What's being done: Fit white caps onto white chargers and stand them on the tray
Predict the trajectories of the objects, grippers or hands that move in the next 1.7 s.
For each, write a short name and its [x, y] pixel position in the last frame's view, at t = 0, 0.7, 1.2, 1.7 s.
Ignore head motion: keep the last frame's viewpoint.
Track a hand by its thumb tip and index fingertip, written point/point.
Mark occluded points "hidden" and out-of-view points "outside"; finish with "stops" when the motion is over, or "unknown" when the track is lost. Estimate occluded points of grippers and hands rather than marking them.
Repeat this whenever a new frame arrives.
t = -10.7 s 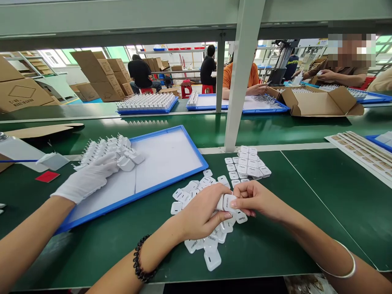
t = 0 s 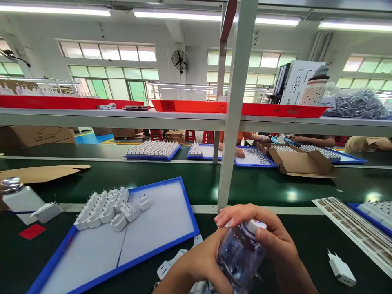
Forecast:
clear plastic water bottle: [241, 255] [248, 261] [244, 267] [241, 234]
left hand: outside/[261, 258] outside/[263, 264] outside/[264, 270] unknown
right hand: [258, 233]/[234, 230] [244, 233]/[243, 239] [241, 228]/[238, 232] [246, 194]/[244, 189]

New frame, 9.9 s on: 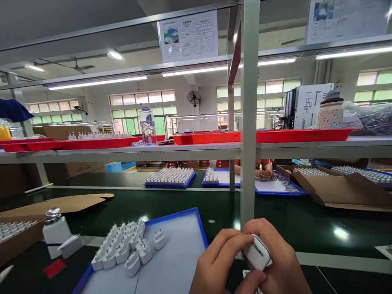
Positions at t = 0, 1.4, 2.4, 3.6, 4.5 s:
white charger with logo: [257, 252] [241, 244] [272, 262] [272, 248] [269, 275]
left hand: [252, 269]/[255, 242] [249, 256]/[239, 243] [270, 276]/[269, 249] [257, 262]/[269, 247] [254, 281]/[270, 272]
right hand: [253, 249]/[246, 247] [249, 236]/[241, 247] [261, 243]/[259, 251] [253, 259]/[260, 246] [258, 291]/[260, 283]

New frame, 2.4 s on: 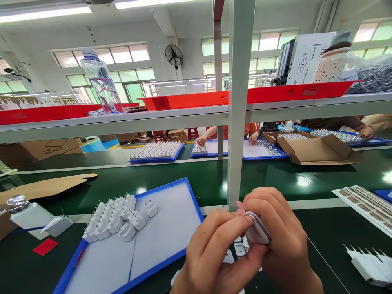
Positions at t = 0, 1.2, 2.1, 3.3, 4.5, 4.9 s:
white charger with logo: [256, 229] [257, 216] [251, 237] [251, 245] [257, 244] [256, 254]
left hand: [253, 240]/[255, 220] [241, 229]/[254, 217] [236, 246]/[254, 238] unknown
right hand: [246, 211]/[243, 220] [236, 226]/[244, 215] [240, 248]/[242, 244] [234, 256]/[233, 243] [239, 260]/[240, 247] [233, 267]/[242, 258]

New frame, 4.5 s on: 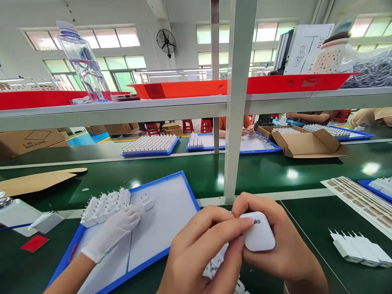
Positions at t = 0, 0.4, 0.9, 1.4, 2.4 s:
white charger with logo: [257, 232] [256, 241] [257, 244] [260, 250] [259, 245]
left hand: [239, 239]/[258, 223] [240, 240]/[263, 222] [238, 243]/[260, 232] [243, 248]/[260, 245] [247, 239]/[257, 227]
right hand: [238, 248]/[241, 235] [232, 255]/[242, 245] [236, 256]/[240, 248] [241, 259]/[237, 250] [254, 257]/[238, 235]

